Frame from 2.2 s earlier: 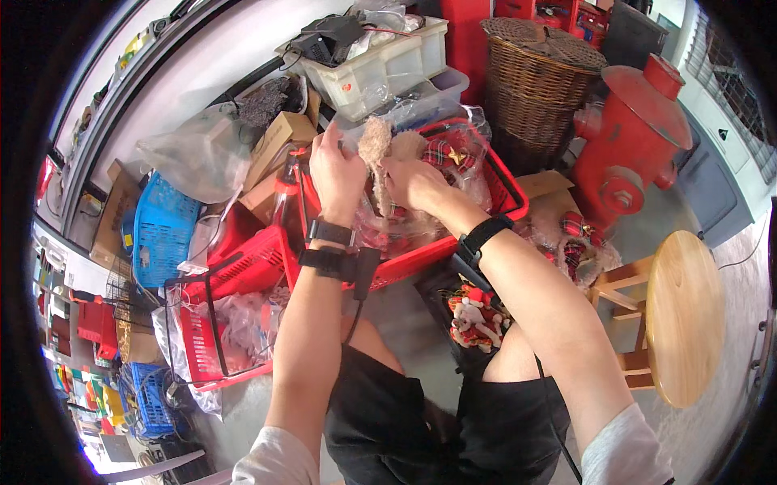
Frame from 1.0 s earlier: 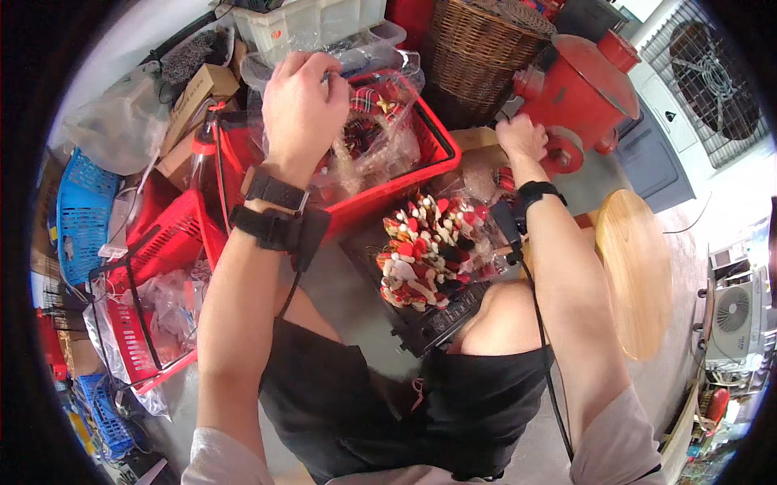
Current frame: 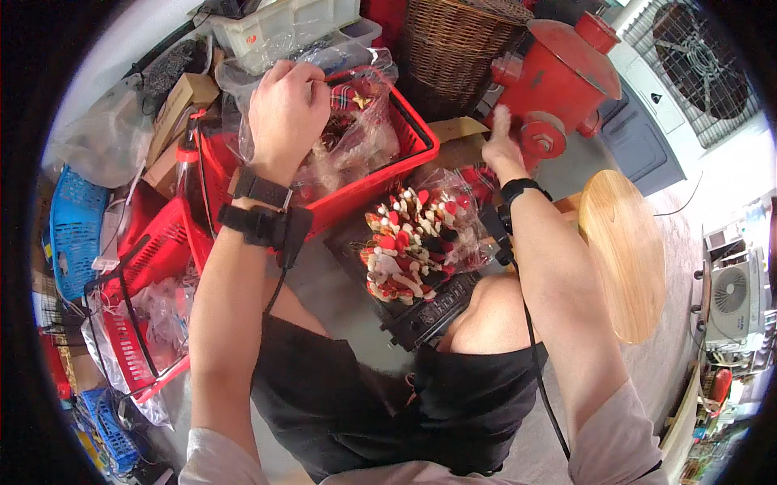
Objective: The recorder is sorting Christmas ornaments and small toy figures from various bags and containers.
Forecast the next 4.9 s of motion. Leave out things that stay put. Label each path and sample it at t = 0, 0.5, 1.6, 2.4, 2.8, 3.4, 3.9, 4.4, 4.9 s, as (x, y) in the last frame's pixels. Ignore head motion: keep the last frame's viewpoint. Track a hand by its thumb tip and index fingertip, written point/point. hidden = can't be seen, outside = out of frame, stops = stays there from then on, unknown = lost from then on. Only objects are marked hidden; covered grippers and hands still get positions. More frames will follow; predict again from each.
clear plastic bag: (340, 136) (374, 123) (340, 112) (359, 112) (382, 109) (366, 111) (348, 118) (366, 111) (355, 113)
beige furry headband with plaid bow: (486, 170) outside (325, 86) (345, 87) (361, 88) (348, 105) (331, 115) (348, 99) (345, 101)
left hand: (307, 90)/(306, 86) (344, 82)/(338, 77) (319, 146)/(313, 145) (354, 141)/(357, 127) (366, 125)/(356, 115) (366, 139)/(358, 122) (344, 151)/(340, 134) (341, 154)/(323, 137) (341, 140)/(325, 136)
right hand: (479, 136)/(488, 130) outside/(493, 2) (352, 105)/(349, 103) (399, 83)/(402, 65) (420, 73)/(431, 59) (415, 71)/(408, 58) (390, 74)/(386, 66) (410, 71)/(406, 67) (410, 67)/(412, 67)

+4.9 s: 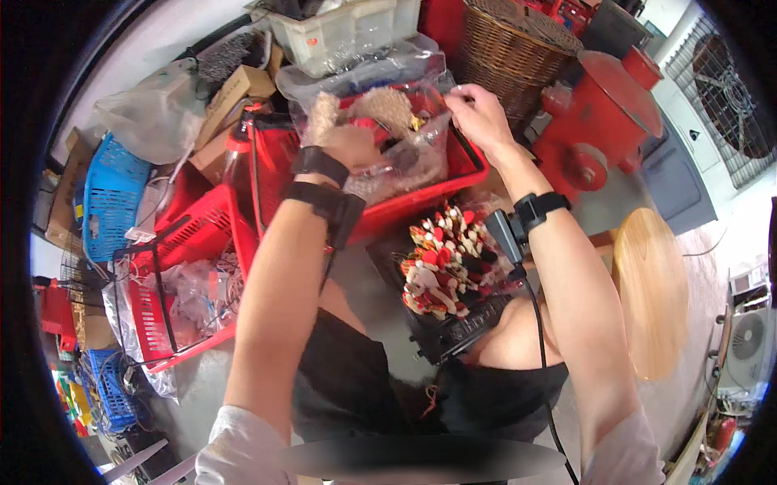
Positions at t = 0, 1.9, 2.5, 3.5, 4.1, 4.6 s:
clear plastic bag: (379, 139) (393, 158) (393, 158) (393, 158) (393, 158) (385, 143)
beige furry headband with plaid bow: (364, 124) (360, 142) stops
snowman ornament with red scarf: (422, 285) (424, 289) (439, 292) (427, 134) (403, 49) (403, 84)
left hand: (358, 161)/(342, 155) (388, 321)/(399, 305) (384, 324)/(390, 311) (343, 203)/(353, 193) (352, 176)/(364, 163) (351, 150)/(365, 136)
right hand: (428, 96)/(430, 96) (445, 165)/(455, 174) (437, 164)/(449, 174) (438, 126)/(445, 125) (403, 99)/(412, 88) (404, 104)/(415, 92)

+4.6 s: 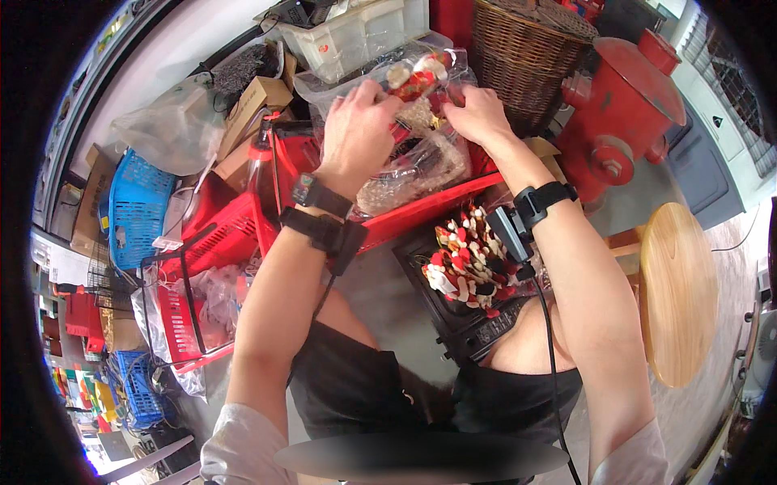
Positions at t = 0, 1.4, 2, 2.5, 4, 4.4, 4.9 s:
clear plastic bag: (401, 145) (419, 151) (415, 177) (395, 167) stops
snowman ornament with red scarf: (415, 85) hidden (413, 145) (413, 145) hidden hidden hidden
Santa Claus ornament: (442, 278) (442, 278) (445, 277) (446, 278) (468, 156) (469, 173) (435, 83)
left hand: (370, 154)/(383, 139) (406, 154)/(396, 146) (404, 272)/(396, 264) (416, 257)/(419, 253) (438, 110)/(434, 103) (441, 113)/(441, 102) (426, 131)/(431, 119)
right hand: (420, 105)/(431, 92) (439, 92)/(452, 79) (474, 87)/(484, 87) (483, 116)/(491, 118) (501, 106)/(496, 103) (484, 79)/(476, 73) (458, 65)/(449, 55)

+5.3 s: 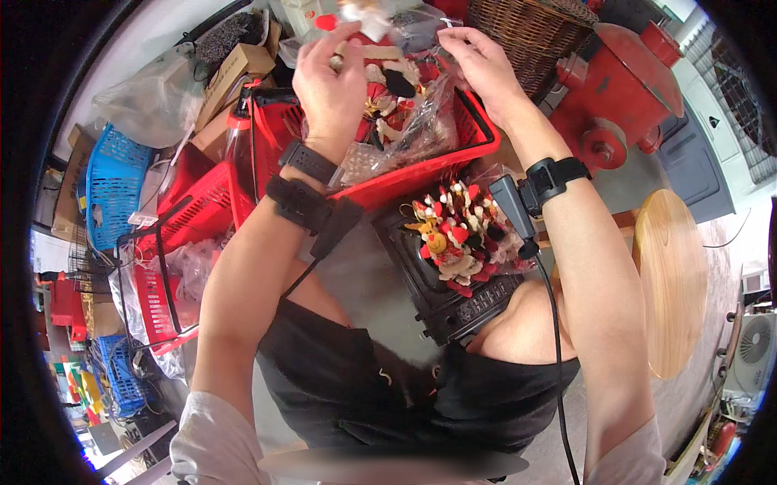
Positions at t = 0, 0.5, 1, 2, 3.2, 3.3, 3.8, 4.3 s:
Santa Claus ornament: (370, 42) (416, 98) (414, 106) (406, 110) stops
reindeer ornament: (444, 252) (444, 252) (444, 252) (447, 250) (402, 89) (403, 93) (428, 47) (356, 26)
left hand: (389, 109)/(396, 100) (382, 142)/(391, 135) (389, 146)/(391, 135) (390, 218)/(394, 213) (393, 160)/(392, 149) (394, 156)/(395, 144) (397, 134)/(398, 116) (376, 105)/(376, 80)
right hand: (442, 24)/(434, 32) (434, 35)/(427, 44) (432, 40)/(428, 50) (436, 56)/(437, 63) (441, 68)/(446, 74) (437, 68)/(443, 73) (436, 66)/(443, 71) (430, 76)/(440, 79)

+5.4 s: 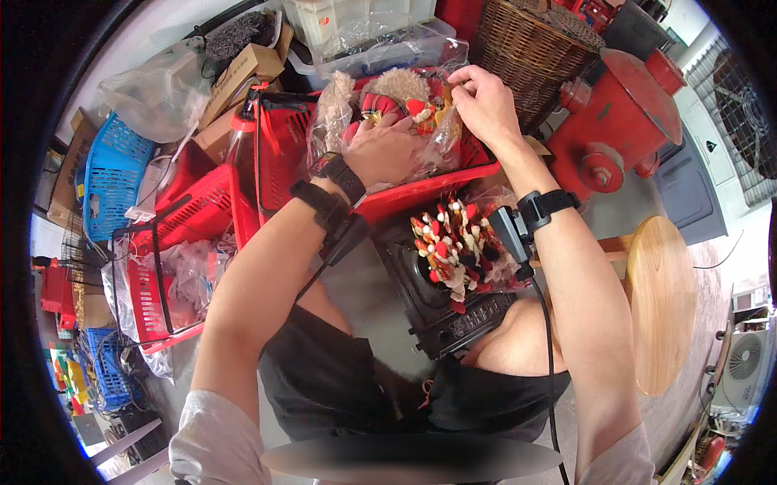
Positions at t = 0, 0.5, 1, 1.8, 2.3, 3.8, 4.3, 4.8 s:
clear plastic bag: (388, 126) (383, 126) (382, 138) (380, 139) (371, 137) (382, 133) stops
teddy bear ornament: (446, 267) (446, 267) (443, 269) (437, 268) (420, 277) (472, 171) (410, 98) (385, 50)
left hand: (390, 154)/(396, 143) (385, 136)/(388, 129) (396, 246)/(396, 240) (386, 246)/(391, 238) (386, 259)/(397, 240) (399, 183)/(409, 176) (355, 143)/(367, 134) (362, 146)/(373, 133)
right hand: (442, 87)/(446, 75) (446, 80)/(454, 67) (459, 81)/(470, 69) (450, 84)/(460, 71) (438, 84)/(449, 72) (454, 91)/(462, 82) (448, 91)/(456, 82) (428, 91)/(436, 83)

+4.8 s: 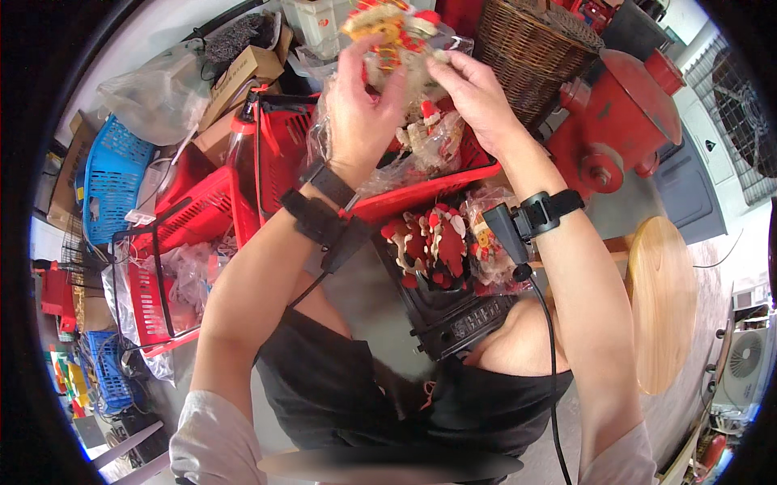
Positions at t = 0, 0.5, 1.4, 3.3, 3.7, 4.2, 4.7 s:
teddy bear ornament: (391, 51) (408, 91) (411, 109) hidden hidden hidden (424, 104)
snowman ornament with dark mittens: (448, 247) (448, 247) (448, 247) (450, 84) (433, 100) (412, 49) (386, 72)
left hand: (367, 147)/(378, 134) (367, 135)/(377, 119) (409, 136)/(402, 126) (429, 156)/(436, 137) (406, 143)/(410, 118) (393, 125)/(392, 96) (384, 114)/(378, 80)
right hand: (434, 92)/(441, 84) (434, 92)/(444, 82) (431, 99)/(442, 88) (453, 91)/(463, 84) (434, 91)/(446, 83) (423, 83)/(436, 74) (425, 91)/(440, 79)

